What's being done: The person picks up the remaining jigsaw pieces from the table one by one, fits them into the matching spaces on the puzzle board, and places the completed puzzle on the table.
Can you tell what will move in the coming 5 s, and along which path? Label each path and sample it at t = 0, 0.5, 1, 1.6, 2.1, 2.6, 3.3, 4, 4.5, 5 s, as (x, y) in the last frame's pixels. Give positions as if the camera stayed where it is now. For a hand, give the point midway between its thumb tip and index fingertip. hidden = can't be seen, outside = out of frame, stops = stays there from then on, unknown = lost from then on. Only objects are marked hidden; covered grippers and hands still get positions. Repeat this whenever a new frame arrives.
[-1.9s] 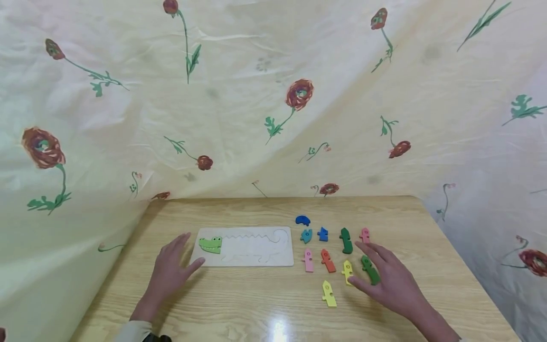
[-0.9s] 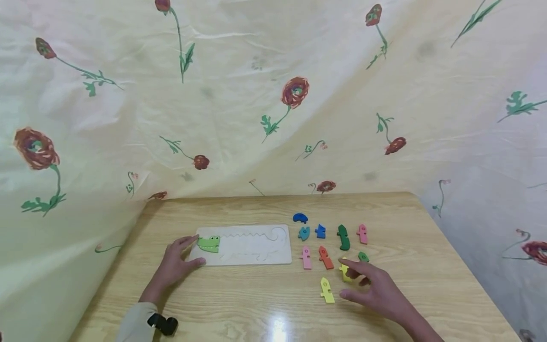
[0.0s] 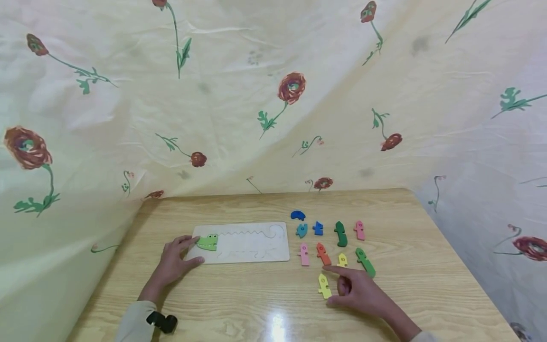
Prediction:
pale yellow puzzle piece: (325, 286) (325, 286) (325, 286) (324, 288) (321, 275) (315, 252) (291, 234) (264, 224) (248, 224) (234, 226)
right hand: (334, 284) (331, 285) (330, 287) (330, 288) (328, 276) (322, 254) (299, 237) (271, 226) (255, 225) (242, 228)

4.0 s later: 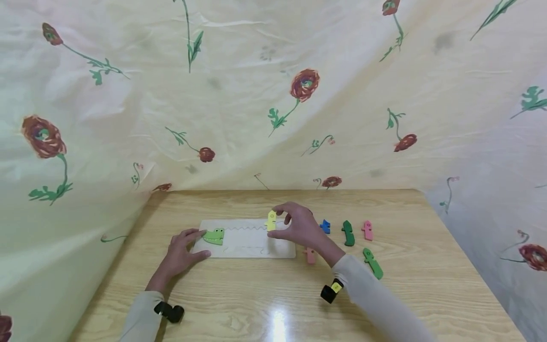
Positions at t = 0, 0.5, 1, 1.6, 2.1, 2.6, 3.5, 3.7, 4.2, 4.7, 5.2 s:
pale yellow puzzle piece: (272, 221) (256, 221) (241, 222) (231, 226) (228, 229) (226, 232) stops
right hand: (279, 223) (263, 222) (249, 224) (237, 228) (234, 232) stops

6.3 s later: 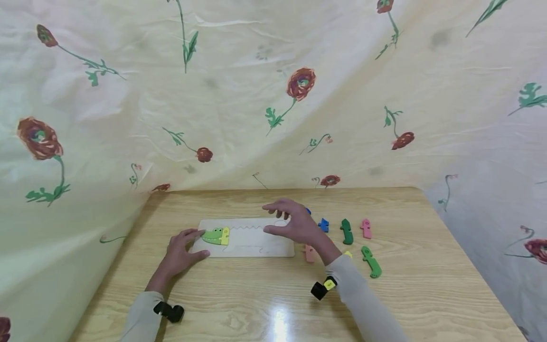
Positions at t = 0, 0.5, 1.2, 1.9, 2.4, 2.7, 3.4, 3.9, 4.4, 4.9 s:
right hand: (273, 219) (315, 217) (357, 222) (379, 238) (378, 246) (379, 252) (378, 259) stops

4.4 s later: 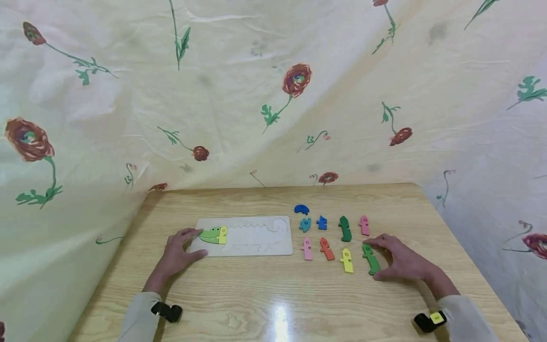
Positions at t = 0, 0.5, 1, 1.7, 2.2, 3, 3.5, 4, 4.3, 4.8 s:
green puzzle piece with a leg: (371, 258) (371, 256) (366, 246) (346, 229) (330, 224) (303, 219) (284, 217) (271, 219) (262, 218) (250, 224)
right hand: (377, 259) (377, 255) (372, 245) (352, 229) (337, 224) (309, 218) (292, 217) (277, 219) (269, 219) (256, 223)

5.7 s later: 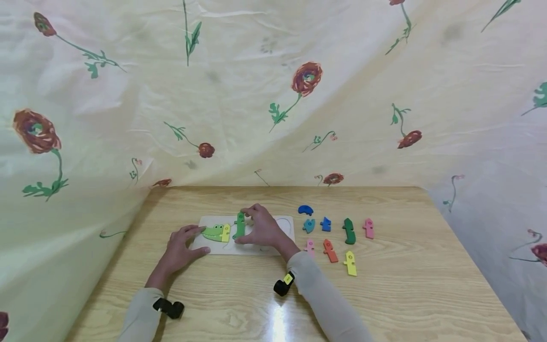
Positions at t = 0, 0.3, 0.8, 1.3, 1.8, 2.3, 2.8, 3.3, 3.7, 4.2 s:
green puzzle piece with a leg: (240, 226) (237, 229) (233, 233) (232, 234) stops
right hand: (246, 227) (242, 229) (239, 232) (239, 233) (238, 236) (238, 236) (239, 237) (239, 237) (238, 237) (241, 232)

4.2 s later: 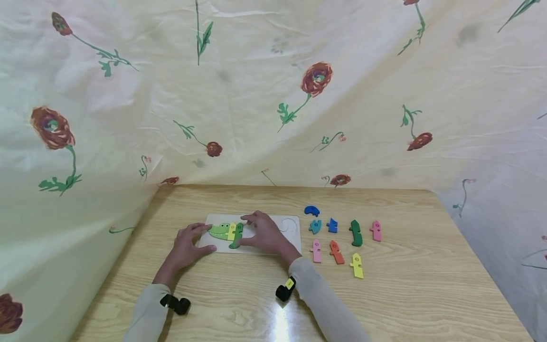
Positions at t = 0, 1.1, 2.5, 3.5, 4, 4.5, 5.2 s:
right hand: (247, 231) (288, 219) (369, 247) (368, 263) (367, 265) stops

